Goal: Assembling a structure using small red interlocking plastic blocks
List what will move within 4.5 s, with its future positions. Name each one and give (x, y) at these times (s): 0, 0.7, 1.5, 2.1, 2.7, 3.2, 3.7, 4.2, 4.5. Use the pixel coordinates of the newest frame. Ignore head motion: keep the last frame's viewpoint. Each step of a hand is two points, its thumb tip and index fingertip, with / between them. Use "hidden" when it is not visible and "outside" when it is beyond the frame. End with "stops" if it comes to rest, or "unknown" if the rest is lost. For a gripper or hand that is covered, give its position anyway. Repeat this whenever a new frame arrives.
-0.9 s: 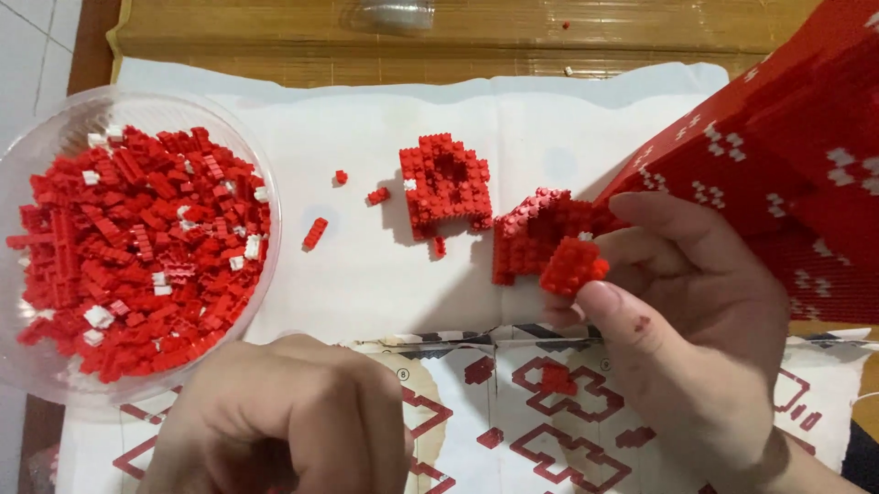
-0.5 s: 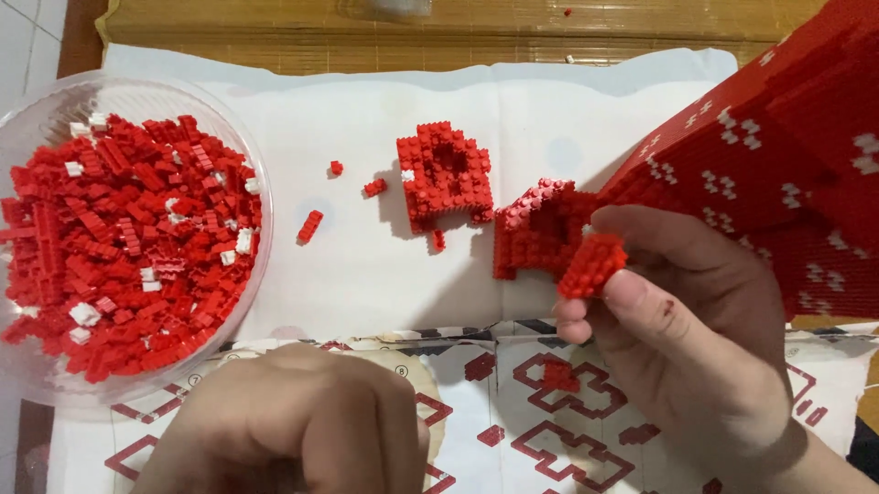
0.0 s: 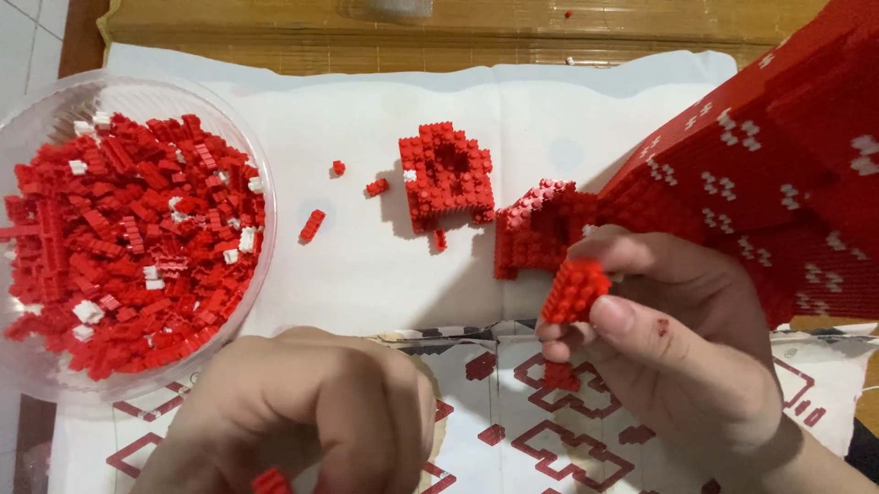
small red block assembly: (575, 291) (821, 456) (789, 433) (639, 332) (587, 303) (571, 296) (528, 313) (528, 319) (530, 327)
flat stepped red block assembly: (271, 483) outside (381, 475) (403, 451) (417, 362) (454, 370) (484, 352) outside outside
left hand: (371, 490)/outside outside/(380, 490) (407, 439)/(396, 436) (448, 425)/(439, 411) (418, 367)/(436, 361) (451, 375)/(457, 373) (477, 367)/(472, 362) outside outside
right hand: (606, 312)/(597, 255) (848, 435)/(783, 397) (824, 394)/(791, 303) (649, 346)/(684, 275) (602, 315)/(636, 253) (582, 320)/(642, 259) (550, 343)/(560, 310) (568, 338)/(562, 307) (571, 348)/(566, 317)

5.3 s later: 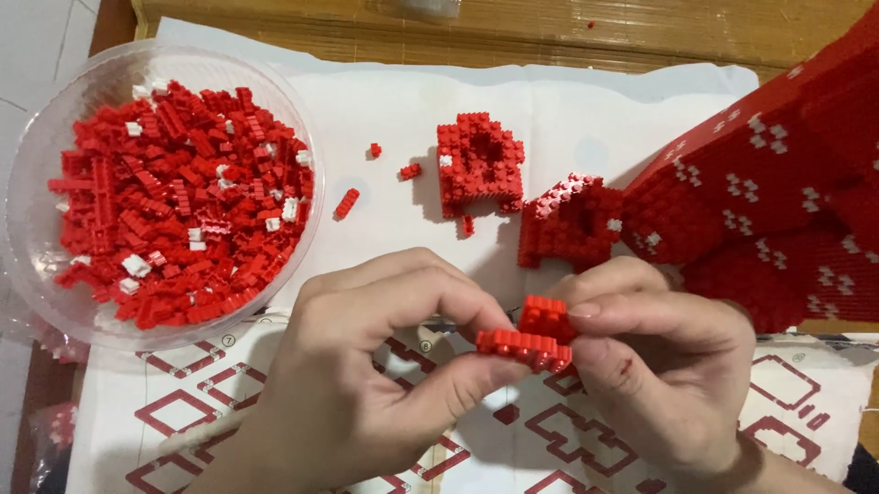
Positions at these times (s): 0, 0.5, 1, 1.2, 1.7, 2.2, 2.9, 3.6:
small red block assembly: (547, 318) (541, 312) (527, 301) (525, 299) (543, 304) (532, 295) (583, 309) (584, 302)
flat stepped red block assembly: (523, 350) (520, 336) (518, 319) (518, 318) (534, 327) (529, 309) (564, 317) (561, 318)
left hand: (530, 368)/(503, 337) (514, 346)/(495, 319) (513, 336)/(504, 289) (510, 332)/(519, 294) (507, 336)/(527, 303) (510, 329)/(516, 301) (537, 351)/(517, 286) (539, 345)/(525, 314)
right hand: (586, 347)/(578, 317) (590, 344)/(569, 314) (566, 341)/(563, 297) (564, 339)/(565, 279) (556, 329)/(562, 282) (547, 320)/(556, 278) (585, 323)/(571, 281) (583, 325)/(570, 290)

